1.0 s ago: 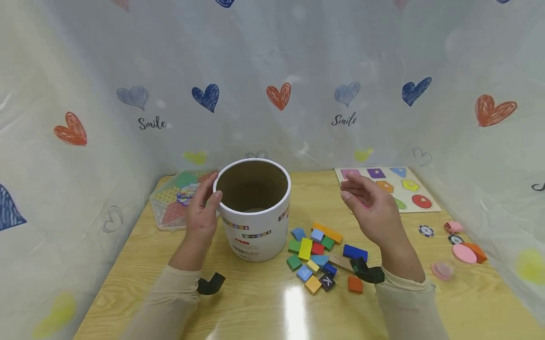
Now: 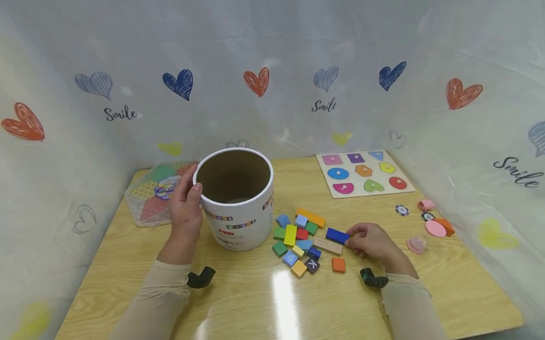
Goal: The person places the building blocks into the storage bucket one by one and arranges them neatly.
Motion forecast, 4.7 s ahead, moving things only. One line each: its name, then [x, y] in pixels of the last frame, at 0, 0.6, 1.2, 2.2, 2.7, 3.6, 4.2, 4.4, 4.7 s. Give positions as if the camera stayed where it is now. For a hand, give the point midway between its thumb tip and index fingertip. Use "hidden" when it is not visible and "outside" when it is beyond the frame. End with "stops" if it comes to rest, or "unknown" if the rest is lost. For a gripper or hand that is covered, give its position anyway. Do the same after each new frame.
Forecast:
long dark blue block: [337, 236] [337, 230] [273, 173] hidden hidden hidden hidden hidden hidden
long plain wooden block: [328, 246] [328, 246] [328, 246] [328, 246] [327, 247] [326, 232] [273, 178] [261, 178] hidden
right hand: [345, 239] [345, 230] [291, 175] [324, 228] [334, 252] [333, 238] [285, 188] [273, 185] [273, 183]

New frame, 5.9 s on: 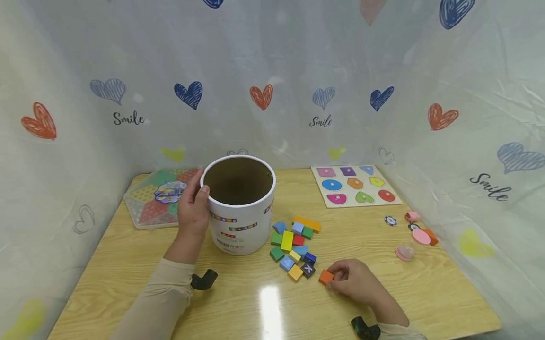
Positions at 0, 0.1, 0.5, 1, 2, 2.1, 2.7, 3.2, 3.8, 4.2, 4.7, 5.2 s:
orange square block: [326, 277] [326, 276] [323, 263] [278, 197] hidden hidden hidden hidden hidden hidden hidden hidden
long yellow-orange block: [307, 223] [307, 223] [307, 223] [307, 223] [307, 223] [307, 223] [306, 224] [306, 212] [280, 175] hidden hidden hidden
right hand: [326, 280] [325, 280] [323, 266] [280, 202] [313, 220] [315, 224] [314, 231] [314, 219] [293, 184] [288, 186] [305, 230] [307, 235]

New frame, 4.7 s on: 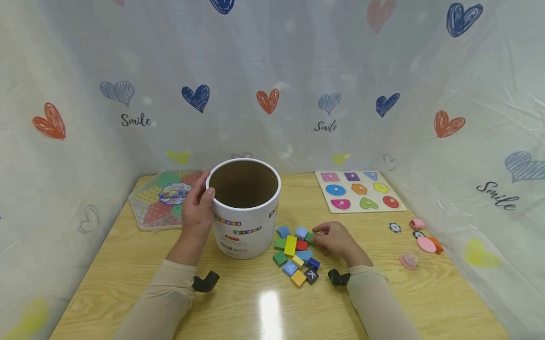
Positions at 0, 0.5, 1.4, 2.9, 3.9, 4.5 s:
small green block: [309, 238] [311, 237] [295, 191] hidden hidden hidden
pale blue cube: [301, 232] [301, 232] [301, 232] [300, 232] [305, 231] [283, 182]
right hand: [309, 235] [311, 239] [296, 193] [301, 236] [303, 232] [283, 184]

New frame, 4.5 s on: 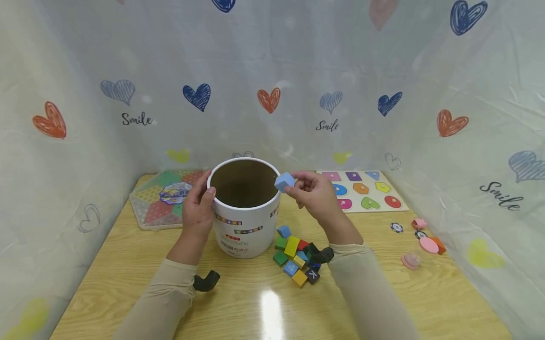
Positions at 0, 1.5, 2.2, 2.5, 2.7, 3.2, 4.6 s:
light blue wedge block: [284, 231] [283, 229] [297, 190] [282, 178] [273, 189] hidden hidden
sky blue triangular block: [302, 255] [302, 255] [302, 255] [302, 255] [302, 255] [302, 255] [297, 191]
right hand: [285, 184] [284, 233] [296, 195] [283, 183] [278, 181] [304, 209] [301, 196]

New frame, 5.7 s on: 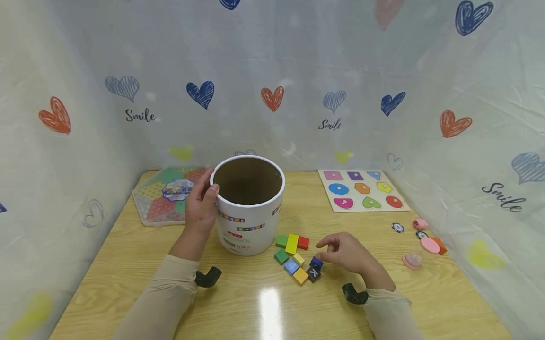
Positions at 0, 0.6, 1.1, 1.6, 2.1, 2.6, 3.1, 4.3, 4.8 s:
small dark blue block: [316, 263] [317, 261] [308, 226] [279, 183] hidden hidden hidden hidden hidden
right hand: [315, 252] [319, 265] [310, 231] [281, 189] [293, 208] [313, 266] [310, 277] [280, 191] [299, 232]

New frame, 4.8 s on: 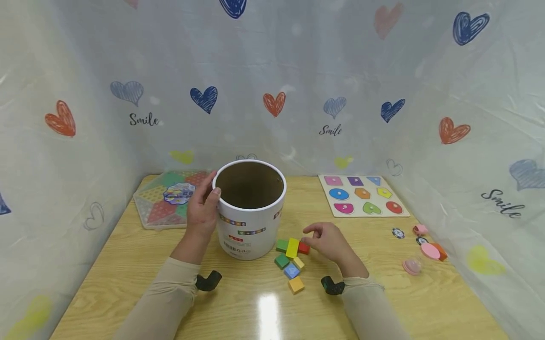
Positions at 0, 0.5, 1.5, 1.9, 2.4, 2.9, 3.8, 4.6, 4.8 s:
red block: [304, 247] [304, 247] [287, 188] hidden hidden hidden hidden hidden hidden
bright yellow rectangular block: [292, 247] [292, 247] [292, 247] [292, 247] [291, 248] [291, 248] [282, 183] hidden hidden
right hand: [300, 236] [304, 250] [289, 193] [290, 199] [290, 240] [288, 251] [280, 183] [282, 225] [281, 243]

